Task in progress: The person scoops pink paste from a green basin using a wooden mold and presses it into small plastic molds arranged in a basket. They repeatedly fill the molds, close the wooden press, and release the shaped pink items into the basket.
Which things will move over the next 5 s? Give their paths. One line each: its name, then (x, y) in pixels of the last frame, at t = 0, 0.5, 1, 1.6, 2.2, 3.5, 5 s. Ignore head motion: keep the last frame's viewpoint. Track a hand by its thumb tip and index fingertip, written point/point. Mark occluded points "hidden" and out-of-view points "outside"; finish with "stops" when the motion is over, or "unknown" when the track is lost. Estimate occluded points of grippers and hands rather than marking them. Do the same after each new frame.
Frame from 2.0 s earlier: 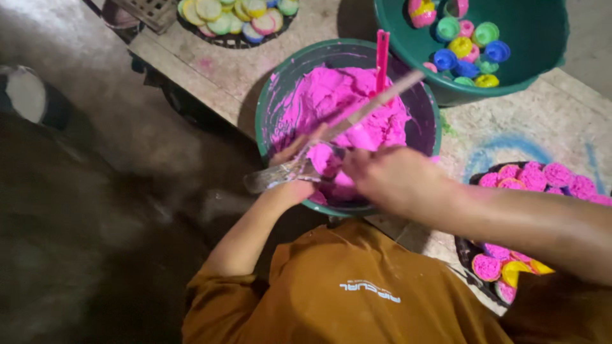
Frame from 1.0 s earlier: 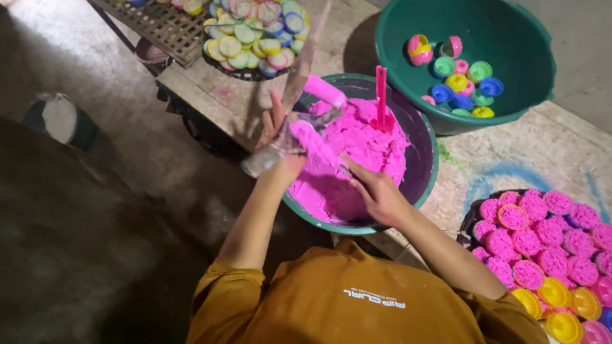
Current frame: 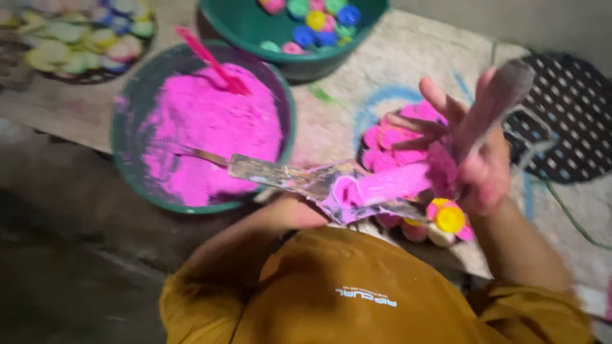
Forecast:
wooden hand press with brass nozzle: (368, 189) (443, 194) (493, 208) (450, 200) (441, 195) (464, 195) (478, 168)
left hand: (371, 205)/(377, 178) (451, 224)/(468, 198) (420, 147)/(479, 118) (391, 151)/(402, 150) (388, 145)/(398, 147) (406, 157)/(427, 171) (423, 116)/(436, 129)
right hand: (462, 161)/(484, 60) (497, 215)/(498, 162) (555, 237)/(499, 255) (493, 216)/(488, 251) (477, 213)/(472, 234) (513, 213)/(485, 226) (514, 184)/(512, 204)

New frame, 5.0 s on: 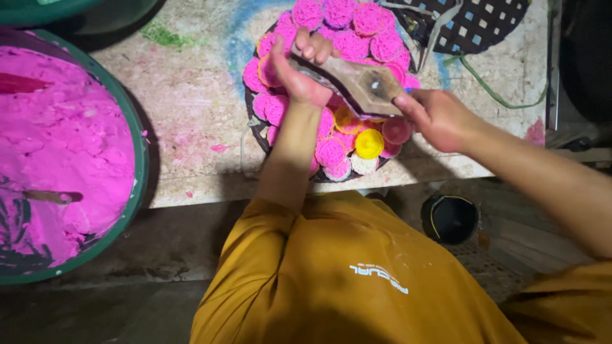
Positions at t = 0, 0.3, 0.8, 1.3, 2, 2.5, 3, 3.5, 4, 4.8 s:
wooden hand press with brass nozzle: (359, 88) (361, 91) (359, 90) (374, 81) (409, 66) (475, 91) (491, 97) (295, 271) outside outside
wooden-handled spreading knife: (40, 196) (40, 196) (40, 196) (40, 196) (40, 196) (40, 196) (40, 196) (40, 196) (40, 196) outside
left hand: (276, 38)/(298, 50) (285, 41)/(305, 53) (288, 36)/(305, 49) (298, 28)/(315, 40) (336, 114)/(341, 77) (350, 137)/(347, 136) (336, 117)/(339, 108) (317, 265)/(330, 243) outside outside
right hand: (398, 99)/(406, 116) (402, 103)/(407, 131) (400, 101)/(401, 121) (409, 93)/(416, 110) (443, 99)/(426, 117) (484, 140)/(440, 144) (495, 149)/(452, 146) (359, 256)/(361, 226) outside outside

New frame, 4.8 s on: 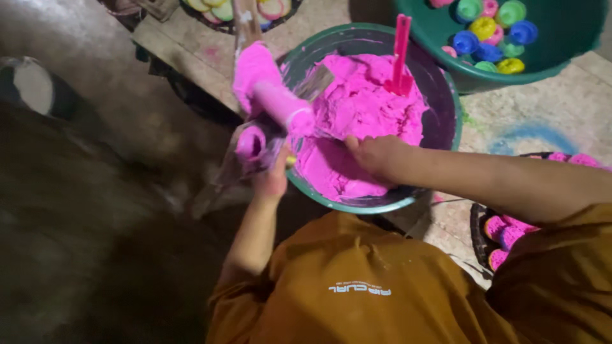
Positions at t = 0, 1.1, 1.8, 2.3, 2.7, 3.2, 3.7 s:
wooden hand press with brass nozzle: (256, 124) (316, 126) (315, 121) (325, 144) (306, 103) (304, 82) (253, 53)
wooden-handled spreading knife: (333, 138) (399, 138) (383, 137) (349, 157) (337, 112) (346, 127) (361, 124)
left hand: (287, 147)/(291, 149) (335, 123)/(318, 89) (323, 131)/(325, 111) (337, 143)/(329, 120) (324, 110)/(308, 88) (316, 96)/(271, 53) (286, 92)/(286, 82)
right hand: (358, 160)/(352, 132) (438, 147)/(417, 139) (459, 162)/(432, 136) (395, 160)/(391, 147) (378, 154)/(366, 118) (372, 153)/(363, 126) (380, 154)/(374, 125)

